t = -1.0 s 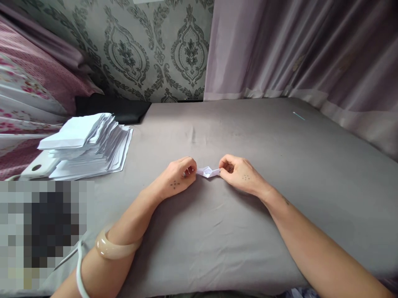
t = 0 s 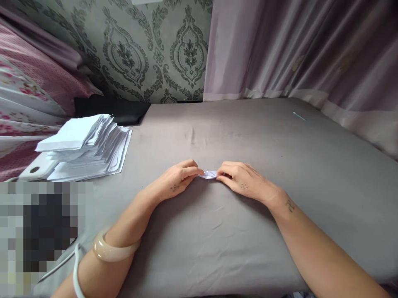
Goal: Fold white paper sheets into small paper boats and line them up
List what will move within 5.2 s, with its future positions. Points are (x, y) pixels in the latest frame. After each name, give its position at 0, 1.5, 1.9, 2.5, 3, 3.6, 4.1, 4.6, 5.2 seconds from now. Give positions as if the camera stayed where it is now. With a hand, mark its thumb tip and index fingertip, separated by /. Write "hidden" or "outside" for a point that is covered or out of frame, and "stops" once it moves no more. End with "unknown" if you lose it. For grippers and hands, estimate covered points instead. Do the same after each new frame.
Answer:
small white paper boat: (209, 175) (209, 172) (208, 176) (205, 179) (206, 169) (205, 174) (202, 170) (196, 168) (245, 136)
left hand: (195, 174)/(206, 176) (200, 172)/(205, 169) (205, 172)/(209, 163) (205, 168)/(206, 168) (205, 170)/(206, 170) (203, 168)/(206, 172) (198, 166)/(198, 174) (196, 164)/(196, 169) (200, 158)/(196, 160)
right hand: (220, 176)/(219, 180) (217, 173)/(209, 169) (214, 171)/(216, 185) (209, 171)/(210, 182) (211, 172)/(209, 178) (209, 168)/(208, 173) (209, 167)/(206, 166) (201, 180)/(201, 183) (248, 146)/(245, 149)

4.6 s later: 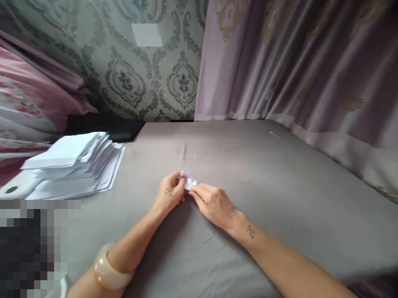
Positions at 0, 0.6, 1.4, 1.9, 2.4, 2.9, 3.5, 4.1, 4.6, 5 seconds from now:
small white paper boat: (188, 181) (231, 152) (245, 146) stops
white paper sheet: hidden hidden hidden hidden (80, 138) (76, 138) (201, 177) stops
left hand: (188, 177)/(189, 183) (193, 172)/(188, 174) (148, 153)/(151, 157) (74, 140)/(56, 141) (87, 141)/(66, 143) (57, 133)/(60, 135) (186, 181)/(193, 181) (188, 184)/(190, 188) (189, 180)/(187, 185) (185, 187)/(199, 178)
right hand: (194, 193)/(193, 197) (235, 161)/(233, 163) (227, 171)/(222, 170) (221, 171)/(218, 171) (221, 171)/(217, 172) (222, 170)/(218, 172) (207, 179)/(208, 157) (212, 182)/(209, 185) (211, 175)/(217, 182) (214, 181)/(198, 173)

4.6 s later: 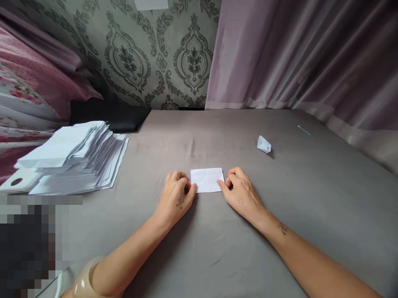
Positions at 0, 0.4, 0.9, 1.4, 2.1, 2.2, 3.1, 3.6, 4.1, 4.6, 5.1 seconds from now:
left hand: (195, 185)/(192, 191) (190, 193)/(207, 182) (200, 188)/(203, 187) (193, 194)/(197, 179) (197, 193)/(199, 195) (197, 192)/(198, 194) (196, 187)/(195, 197) (197, 190)/(194, 195) (195, 205)/(205, 198) (190, 208)/(199, 205) (196, 189)/(200, 189)
right hand: (221, 181)/(228, 189) (225, 187)/(206, 176) (230, 189)/(223, 167) (220, 184)/(222, 171) (217, 198)/(212, 190) (219, 191)/(213, 189) (213, 180)/(218, 186) (211, 180)/(217, 185) (213, 191)/(196, 188) (227, 191)/(210, 184) (223, 187)/(218, 171)

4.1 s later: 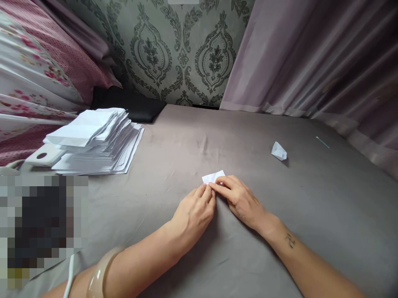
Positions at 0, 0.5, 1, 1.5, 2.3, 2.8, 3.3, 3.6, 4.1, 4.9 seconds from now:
left hand: (206, 202)/(215, 197) (201, 204)/(209, 203) (210, 186)/(213, 187) (209, 177)/(207, 175) (209, 181)/(201, 180) (201, 191)/(203, 179) (205, 190)/(203, 193) (204, 188)/(199, 180) (204, 189)/(208, 171) (212, 195)/(211, 197)
right hand: (225, 190)/(208, 185) (239, 193)/(222, 184) (237, 188)/(235, 171) (245, 192)/(249, 170) (228, 192)/(219, 190) (223, 193)/(220, 195) (222, 186)/(225, 192) (221, 187)/(225, 188) (219, 197)/(213, 199) (228, 192)/(217, 194)

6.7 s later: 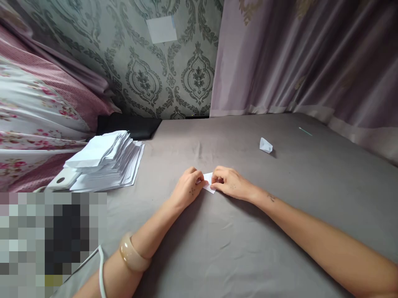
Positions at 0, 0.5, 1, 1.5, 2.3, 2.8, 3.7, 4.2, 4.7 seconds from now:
left hand: (206, 182)/(204, 181) (205, 183)/(205, 176) (205, 182)/(208, 182) (204, 182)/(207, 182) (205, 181)/(202, 178) (206, 184)/(202, 184) (201, 181)/(198, 185) (200, 181)/(196, 183) (212, 188)/(209, 183)
right hand: (214, 185)/(214, 184) (215, 186)/(213, 174) (215, 187)/(211, 180) (217, 178)/(211, 181) (217, 177)/(212, 172) (219, 179)/(212, 168) (221, 177)/(222, 183) stops

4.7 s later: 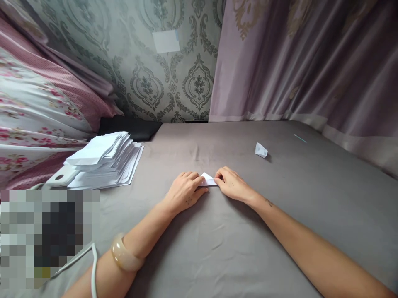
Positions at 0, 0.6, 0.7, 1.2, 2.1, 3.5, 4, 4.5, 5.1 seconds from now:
white paper sheet: (207, 180) (206, 177) (206, 179) (202, 185) (200, 190) (200, 192) (196, 195) (198, 196) (209, 189)
left hand: (206, 189)/(204, 184) (205, 180)/(215, 188) (206, 181)/(214, 185) (199, 176)/(203, 173) (199, 179)/(203, 172) (196, 177)/(199, 180) (193, 177)/(196, 180) (196, 176)/(197, 181) (198, 184)/(202, 174)
right hand: (217, 179)/(217, 182) (208, 170)/(206, 169) (207, 171)/(206, 174) (208, 179)/(199, 170) (203, 178)/(199, 179) (198, 179)/(198, 176) (206, 186)/(190, 177) (197, 175)/(196, 183) (204, 176)/(206, 183)

